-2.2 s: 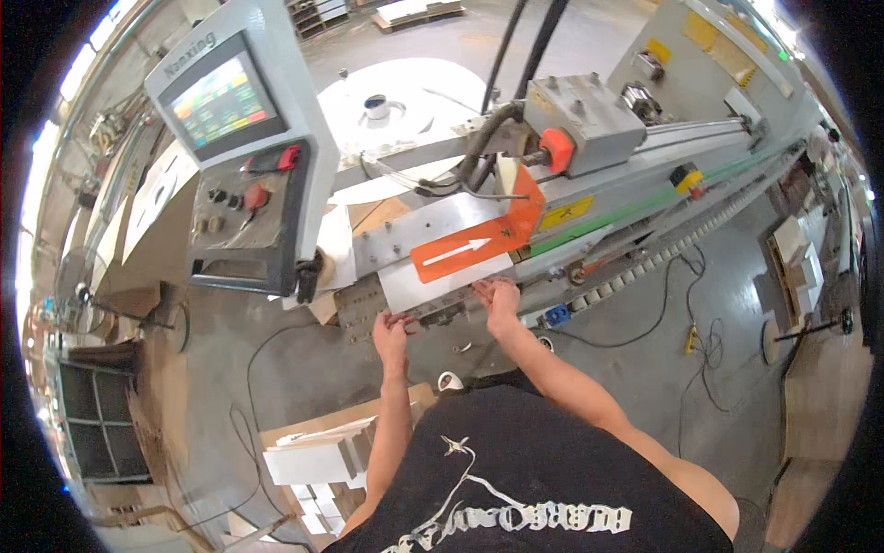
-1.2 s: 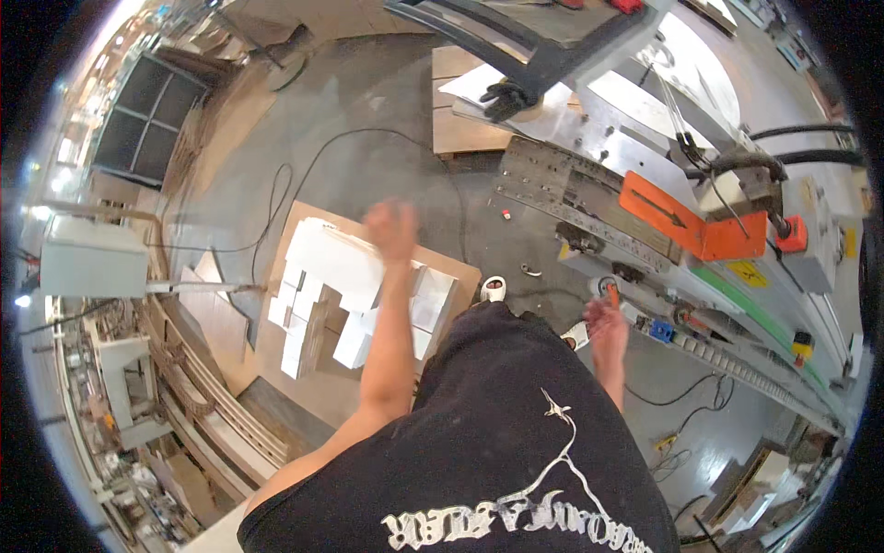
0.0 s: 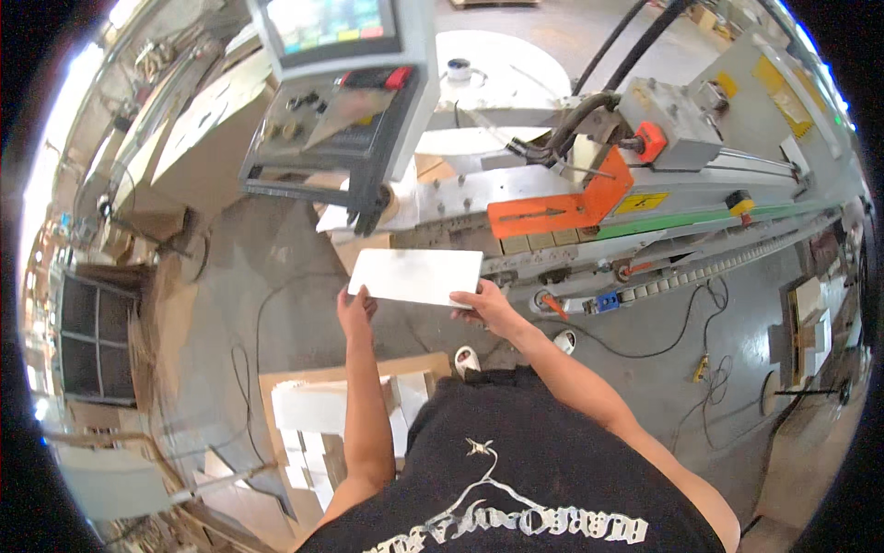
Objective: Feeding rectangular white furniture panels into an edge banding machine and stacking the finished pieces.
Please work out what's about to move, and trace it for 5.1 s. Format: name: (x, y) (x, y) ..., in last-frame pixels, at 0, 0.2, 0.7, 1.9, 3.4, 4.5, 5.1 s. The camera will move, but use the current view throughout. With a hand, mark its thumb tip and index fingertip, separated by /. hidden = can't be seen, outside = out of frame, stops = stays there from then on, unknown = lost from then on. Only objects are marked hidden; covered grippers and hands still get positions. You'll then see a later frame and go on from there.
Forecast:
white rectangular panel: (416, 276) (435, 251) (469, 242) hidden hidden hidden hidden
white rectangular panel: (312, 408) (312, 408) (312, 408) (303, 408) (465, 247) (596, 227) hidden
white rectangular panel: hidden hidden hidden hidden (324, 407) (324, 407) (306, 414)
left hand: (358, 283)/(347, 285) (381, 275)/(371, 270) (412, 271)/(405, 263) (315, 394)/(286, 426) (410, 276)/(397, 268) (358, 319)/(341, 316) (314, 401)/(294, 428)
right hand: (455, 292)/(455, 291) (490, 273)/(485, 272) (511, 265)/(512, 254) (487, 310)/(483, 305) (502, 266)/(496, 260) (557, 289)/(553, 284) (501, 304)/(495, 302)

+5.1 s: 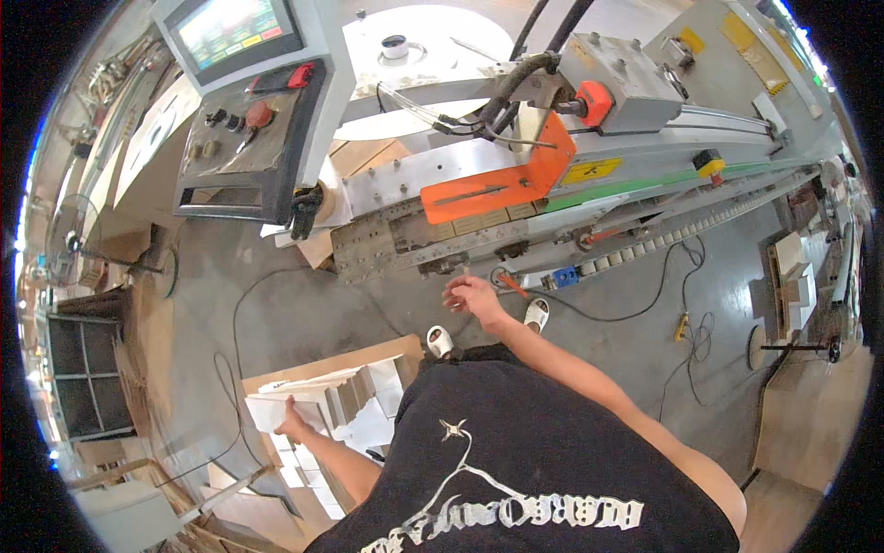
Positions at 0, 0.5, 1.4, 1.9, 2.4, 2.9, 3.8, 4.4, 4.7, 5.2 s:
white rectangular panel: (283, 413) (339, 293) (395, 238) (449, 218) (514, 211) hidden hidden hidden hidden hidden
white rectangular panel: hidden (293, 405) (293, 405) (293, 405) (293, 405) (290, 397) (334, 309) (391, 247) (398, 238) (405, 231)
left hand: (289, 399)/(276, 427) (329, 300)/(332, 302) (342, 270)/(334, 268) (396, 261)/(391, 252) (444, 246)/(442, 236) (292, 366)/(274, 394) (334, 307)/(341, 303) (344, 282)/(328, 277) (352, 275)/(339, 268) (357, 271)/(346, 263)
right hand: (455, 288)/(450, 286) (388, 332)/(380, 308) (455, 263)/(454, 253) (508, 239)/(510, 229) (554, 235)/(553, 225) (502, 278)/(496, 274) (391, 331)/(387, 313) (460, 258)/(452, 254) (448, 261)/(445, 248) (460, 254)/(458, 235)

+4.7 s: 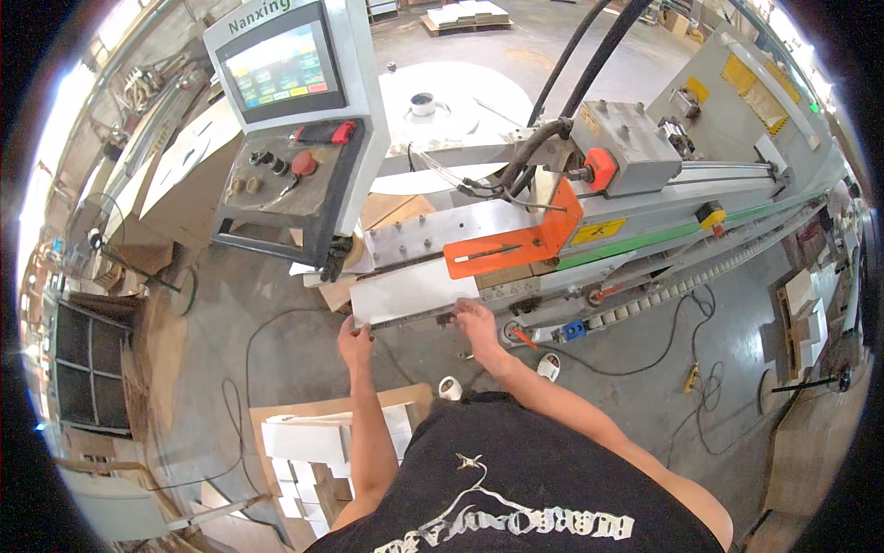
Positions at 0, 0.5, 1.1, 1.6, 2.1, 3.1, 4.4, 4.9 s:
white rectangular panel: (413, 292) (419, 286) (498, 270) (539, 265) hidden hidden hidden hidden
white rectangular panel: (304, 441) (304, 441) (304, 441) (304, 441) (293, 445) (372, 343) (412, 283) (461, 270)
left hand: (367, 324)/(354, 317) (371, 320)/(361, 312) (462, 306)/(453, 289) (383, 320)/(381, 315) (312, 419)/(290, 447) (367, 353)/(371, 347) (375, 322)/(367, 315) (416, 313)/(406, 302)
right hand: (458, 314)/(456, 302) (470, 308)/(468, 290) (550, 289)/(555, 276) (557, 305)/(553, 321) (561, 316)/(553, 312) (411, 371)/(403, 349) (462, 307)/(461, 297) (506, 295)/(507, 286)

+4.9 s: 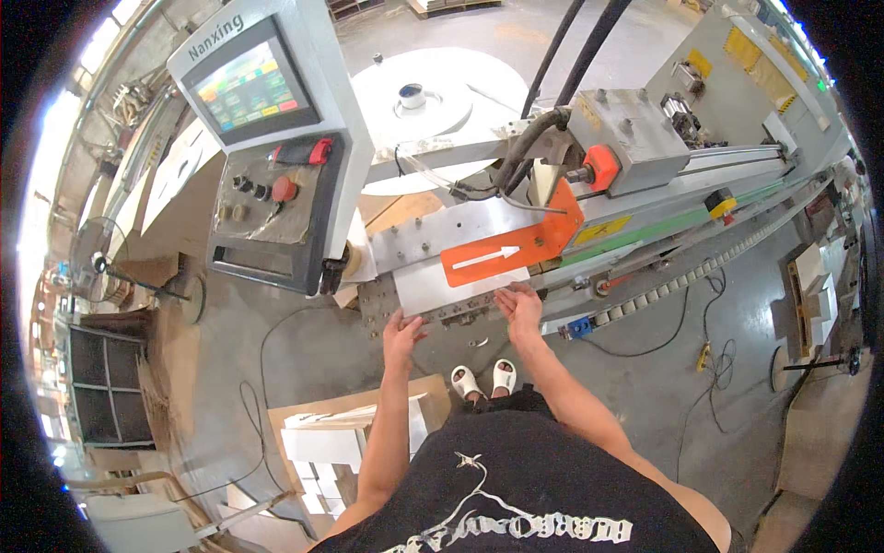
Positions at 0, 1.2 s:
left hand: (419, 317)/(408, 304) (328, 419)/(313, 441)
right hand: (509, 294)/(511, 283) (582, 313)/(578, 308)

